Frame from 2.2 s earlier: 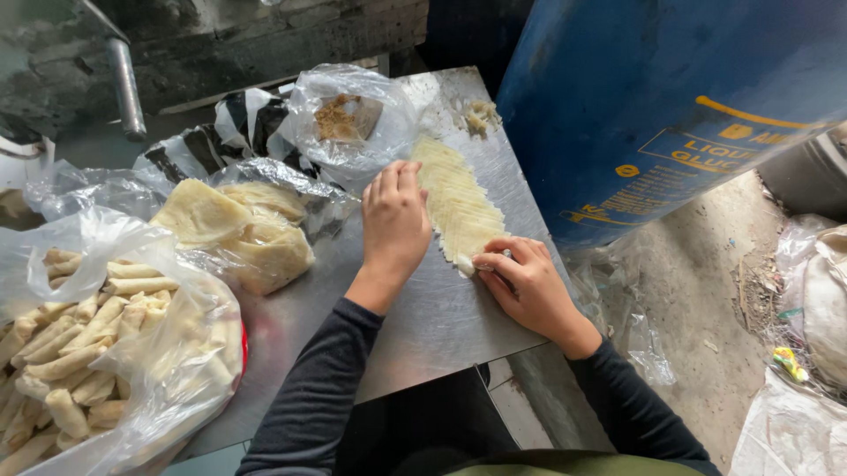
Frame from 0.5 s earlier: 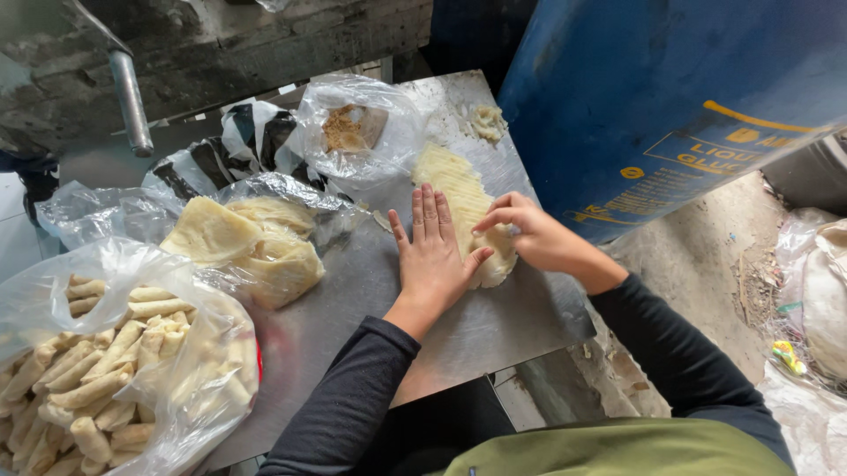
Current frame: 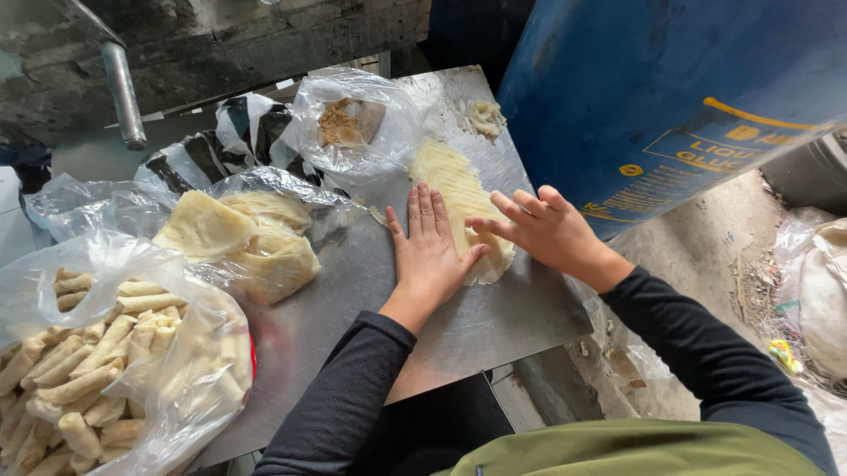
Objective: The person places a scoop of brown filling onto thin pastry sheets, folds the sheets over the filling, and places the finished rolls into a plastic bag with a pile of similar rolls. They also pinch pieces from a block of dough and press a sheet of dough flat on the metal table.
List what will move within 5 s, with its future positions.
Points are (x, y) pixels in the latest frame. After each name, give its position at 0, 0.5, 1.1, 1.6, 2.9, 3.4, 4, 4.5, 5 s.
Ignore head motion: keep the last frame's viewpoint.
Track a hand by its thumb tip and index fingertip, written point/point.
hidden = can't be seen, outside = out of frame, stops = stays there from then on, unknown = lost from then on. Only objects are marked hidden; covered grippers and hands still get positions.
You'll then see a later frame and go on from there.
left hand: (487, 246)/(432, 189) (494, 242)/(432, 181) (498, 256)/(425, 187) (496, 258)/(424, 190) (500, 264)/(425, 195) (499, 262)/(426, 193) (500, 260)/(427, 193) stops
right hand: (503, 216)/(456, 210) (488, 98)/(452, 82) (499, 183)/(448, 174) (487, 177)/(436, 169) (445, 121)/(387, 159) (480, 173)/(405, 167) (466, 135)/(393, 161) (458, 124)/(397, 136) (482, 117)/(419, 96)

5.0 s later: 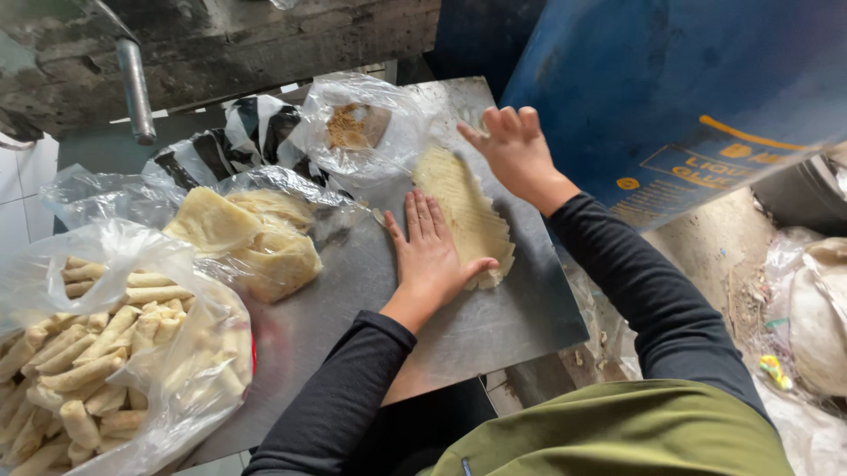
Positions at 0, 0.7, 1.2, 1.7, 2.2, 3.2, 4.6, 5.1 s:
thin triangular pastry sheet: hidden hidden hidden hidden hidden (478, 281) (405, 274) (400, 282)
left hand: (497, 263)/(426, 194) (470, 274)/(426, 195) (474, 242)/(434, 183) (473, 254)/(428, 191) (469, 254)/(427, 197) (460, 291)/(463, 281) (387, 282)/(366, 262) (386, 297)/(376, 301)
right hand: (485, 127)/(424, 105) (530, 250)/(491, 233) (525, 142)/(481, 115) (499, 134)/(461, 129) (511, 249)/(470, 239) (496, 298)/(491, 281) (461, 288)/(423, 273) (435, 304)/(428, 284)

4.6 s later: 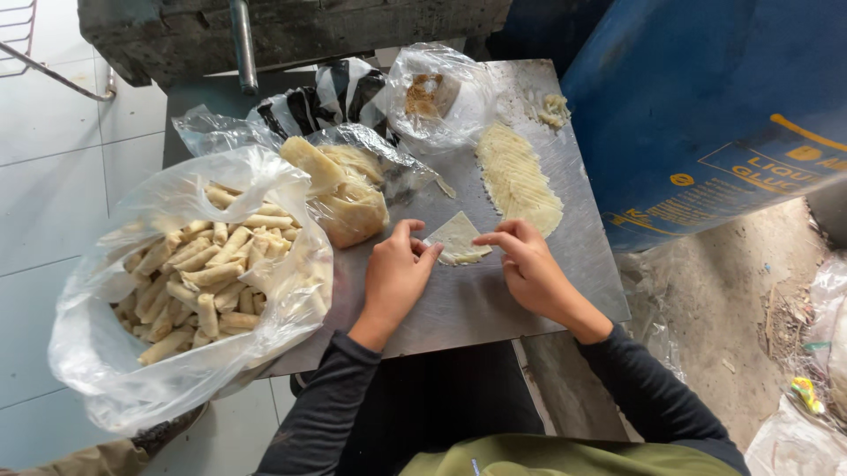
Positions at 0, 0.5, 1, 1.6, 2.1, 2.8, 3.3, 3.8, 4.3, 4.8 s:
small clear plastic spoon: hidden hidden hidden hidden hidden (464, 135) (479, 247) (488, 258) (477, 255) (490, 152)
left hand: (438, 249)/(420, 229) (435, 263)/(425, 265) (583, 306)/(616, 240) (402, 86)/(377, 67) (393, 57)/(392, 53) (425, 260)/(413, 250) (431, 258)/(422, 256) (431, 253)/(427, 237) (431, 255)/(422, 231) (423, 254)/(427, 229)
right hand: (508, 262)/(475, 243) (482, 273)/(478, 253) (588, 144)/(612, 115) (454, 98)/(454, 91) (445, 67)/(441, 60) (499, 149)/(492, 144) (512, 255)/(504, 249) (533, 280)/(517, 265) (522, 267)/(500, 255) (514, 169)/(520, 169)

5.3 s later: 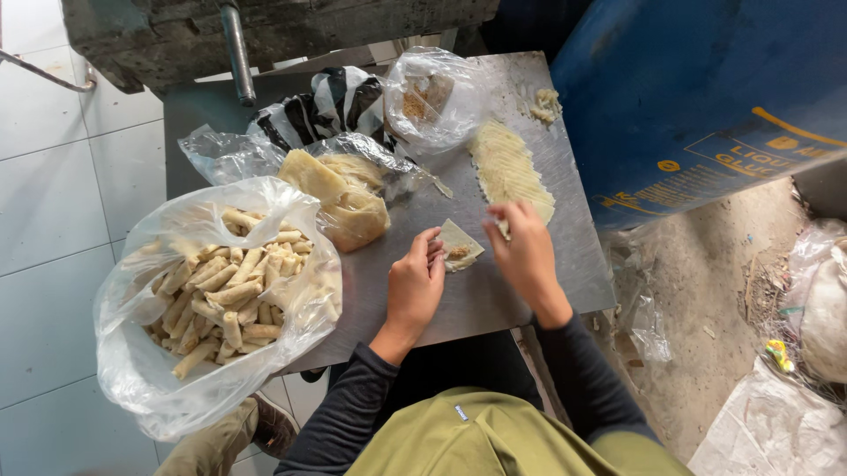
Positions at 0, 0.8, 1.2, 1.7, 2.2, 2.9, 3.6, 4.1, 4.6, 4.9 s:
thin triangular pastry sheet: (459, 247) (449, 241) (447, 242) (444, 231) (448, 234) (446, 235) (449, 242) (444, 223) hidden hidden
left hand: (440, 252)/(437, 227) (442, 248)/(439, 231) (442, 269)/(444, 253) (443, 237)/(439, 230) (443, 247)/(443, 244) (445, 234)/(443, 233) (445, 243)/(437, 242) (464, 219)/(446, 213) (238, 290)/(224, 295) (432, 257)/(435, 244)
right hand: (484, 222)/(489, 209) (460, 258)/(458, 242) (456, 269)/(448, 251) (450, 239)/(454, 233) (459, 250)/(455, 244) (453, 241)/(457, 236) (453, 239)/(459, 233) (460, 179)/(474, 174) (533, 210)/(534, 208) (514, 231)/(514, 226)

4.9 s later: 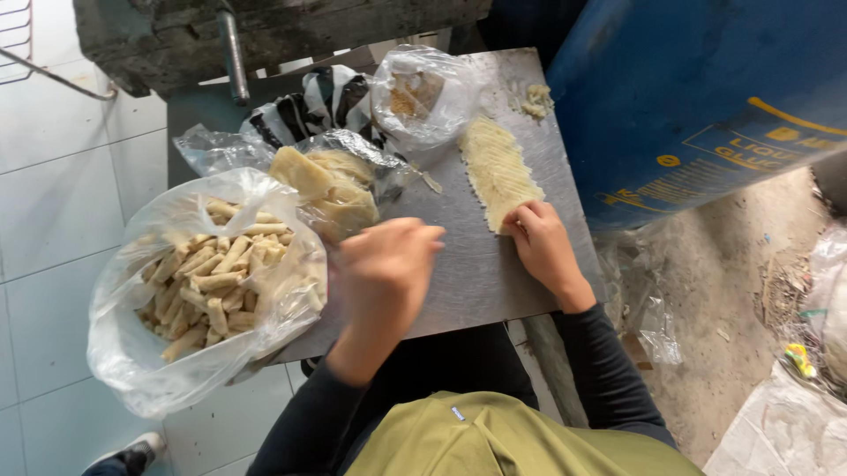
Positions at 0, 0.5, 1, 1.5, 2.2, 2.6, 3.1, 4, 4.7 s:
thin triangular pastry sheet: hidden (506, 220) (510, 207) (510, 206) (455, 243) (437, 257) (432, 258) stops
thin triangular pastry sheet: hidden hidden (518, 206) (519, 207) (546, 206) (480, 235) stops
small clear plastic spoon: hidden hidden hidden hidden hidden hidden (417, 96) (444, 101) (452, 255)
left hand: (421, 251)/(423, 237) (500, 213)/(505, 208) (513, 206)/(496, 189) (514, 201)/(504, 182) (439, 242)/(434, 226) (422, 265)/(413, 247) (420, 256)/(407, 236) (408, 271)/(398, 249) (406, 262)/(398, 245)
right hand: (510, 227)/(509, 222) (511, 225)/(515, 216) (519, 201)/(517, 196) (521, 202)/(520, 196) (547, 196)/(543, 192) (487, 212)/(490, 205) (428, 92)/(424, 85) (452, 105)/(448, 100) (484, 259)/(475, 253)

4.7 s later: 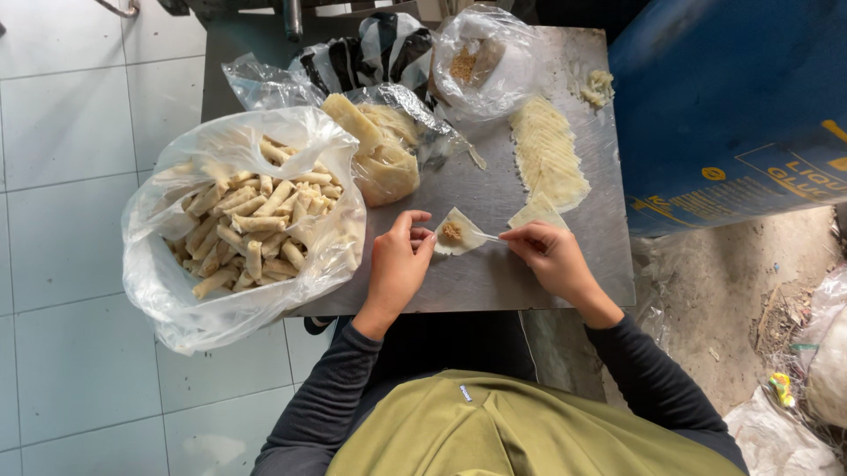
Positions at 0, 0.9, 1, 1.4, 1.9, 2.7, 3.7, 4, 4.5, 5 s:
small clear plastic spoon: (479, 235) (520, 208) (532, 133) hidden hidden hidden hidden hidden hidden hidden
left hand: (433, 235)/(427, 217) (434, 232)/(432, 218) (433, 238)/(432, 218) (444, 250)/(439, 228) (450, 243)/(448, 227) (451, 261)/(450, 246) (445, 252)/(448, 246) (446, 254)/(449, 246) (446, 232)/(445, 231) (443, 229)/(446, 227)
right hand: (511, 244)/(503, 237) (556, 223)/(550, 212) (558, 162)/(561, 155) (499, 117)/(509, 110) (483, 241)/(487, 238) (488, 238)/(492, 237) (473, 247)/(473, 229) (473, 251)/(470, 233) (459, 237)/(459, 233) (468, 231)/(462, 226)

